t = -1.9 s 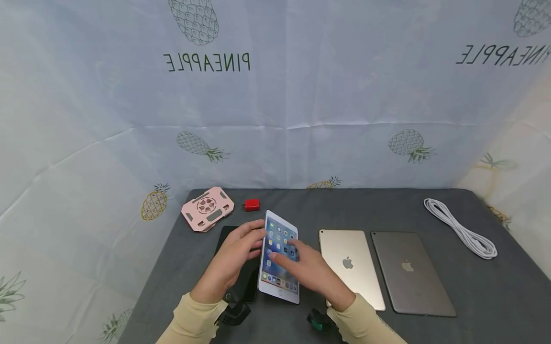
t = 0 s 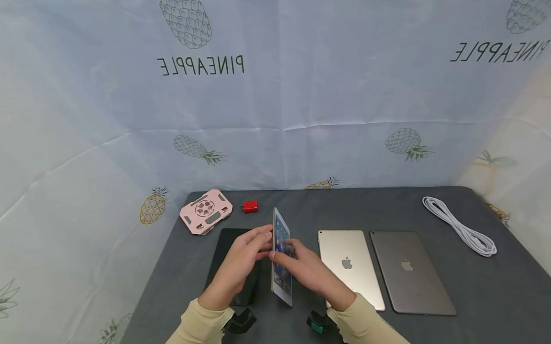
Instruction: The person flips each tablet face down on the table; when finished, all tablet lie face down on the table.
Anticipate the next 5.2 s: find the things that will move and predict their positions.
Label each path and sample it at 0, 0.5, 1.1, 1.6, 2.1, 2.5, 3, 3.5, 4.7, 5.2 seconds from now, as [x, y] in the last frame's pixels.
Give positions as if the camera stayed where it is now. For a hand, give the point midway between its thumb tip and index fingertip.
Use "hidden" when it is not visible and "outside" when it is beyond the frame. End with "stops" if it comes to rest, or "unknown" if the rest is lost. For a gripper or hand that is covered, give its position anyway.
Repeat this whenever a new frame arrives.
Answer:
small gold tablet with white front: [282, 256] [282, 256] [287, 257] [292, 258] [288, 260] [291, 261] [291, 265] stops
left hand: [271, 231] [269, 229] [280, 239] [282, 245] [276, 244] [275, 245] [273, 245] [274, 246] [277, 249] [266, 248]
right hand: [276, 249] [277, 246] [285, 244] [300, 242] [301, 245] [303, 249] [310, 256] [312, 257] [305, 262] [283, 253]

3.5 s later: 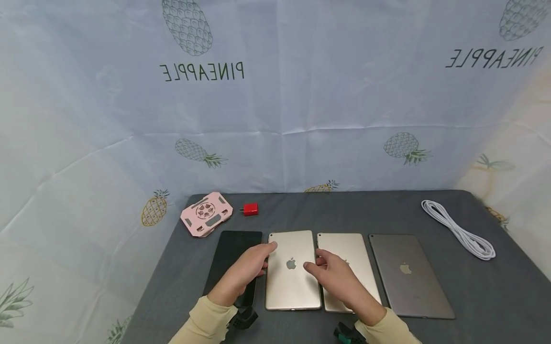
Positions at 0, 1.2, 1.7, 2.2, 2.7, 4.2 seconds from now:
left hand: [273, 248] [276, 251] [265, 250] [217, 250] [217, 248] [213, 242]
right hand: [310, 260] [303, 264] [282, 255] [247, 257] [244, 262] [242, 262]

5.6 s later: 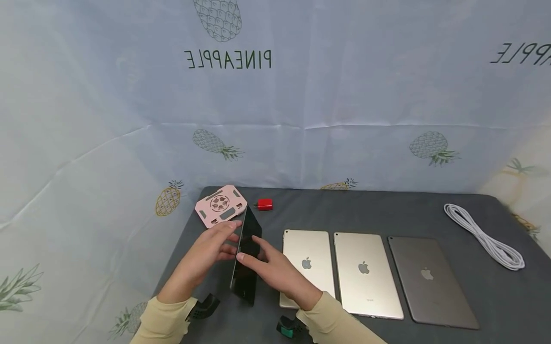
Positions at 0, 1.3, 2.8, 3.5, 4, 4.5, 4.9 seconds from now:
left hand: [235, 226] [241, 229] [244, 241] [243, 242] [241, 242] [239, 246] [237, 246]
right hand: [244, 247] [244, 246] [249, 245] [251, 247] [253, 253] [266, 260] [269, 258]

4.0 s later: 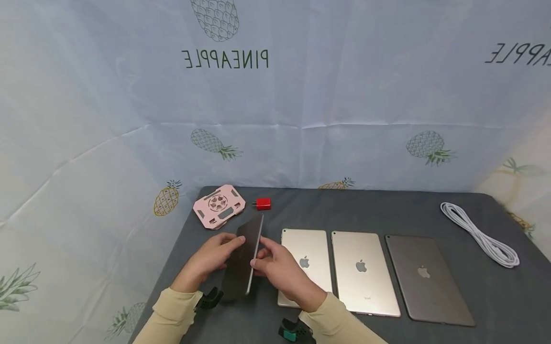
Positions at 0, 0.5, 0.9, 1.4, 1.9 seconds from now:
right hand: [250, 252] [264, 259] stops

